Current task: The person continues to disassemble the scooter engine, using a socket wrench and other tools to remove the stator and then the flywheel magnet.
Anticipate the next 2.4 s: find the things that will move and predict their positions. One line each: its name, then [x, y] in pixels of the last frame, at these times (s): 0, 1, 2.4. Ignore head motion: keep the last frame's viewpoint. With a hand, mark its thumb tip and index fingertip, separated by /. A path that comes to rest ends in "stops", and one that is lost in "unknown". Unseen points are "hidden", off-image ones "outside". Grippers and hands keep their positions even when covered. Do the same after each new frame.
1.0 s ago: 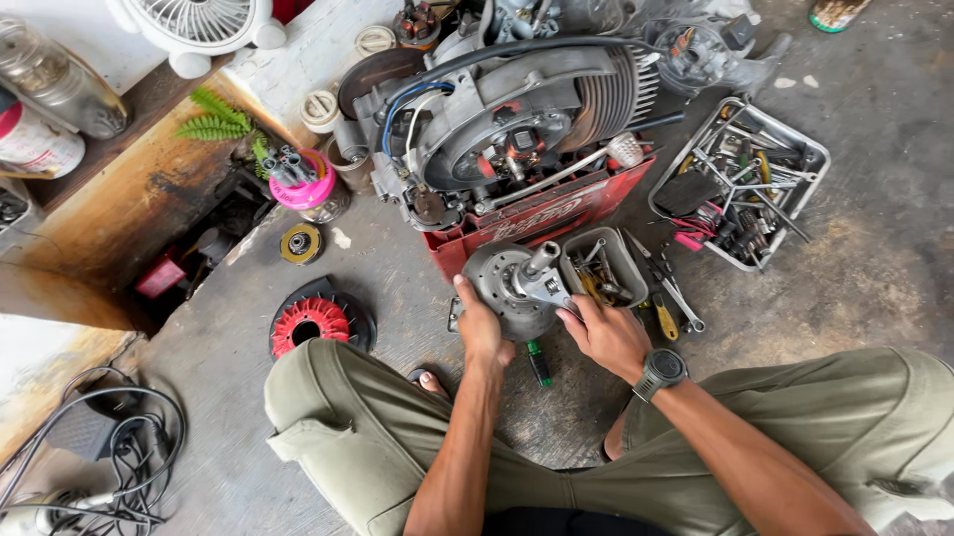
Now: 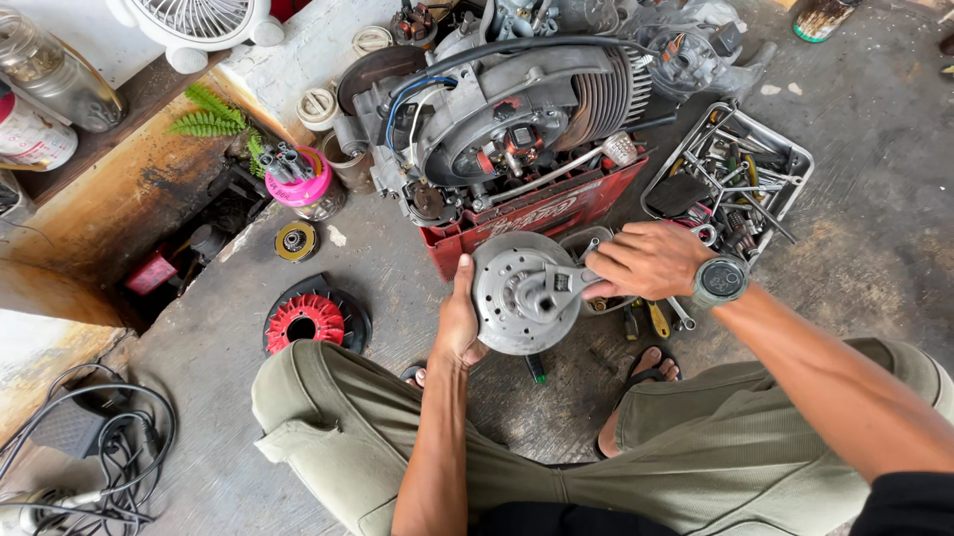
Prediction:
round silver flywheel: [522, 293] [545, 318] [524, 284]
silver adjustable wrench: [604, 272] [615, 289] [596, 267]
left hand: [471, 253]/[497, 282] [497, 286]/[513, 312] [545, 285]/[528, 302]
right hand: [586, 290]/[588, 259] [606, 287]/[632, 281] [563, 301]/[593, 278]

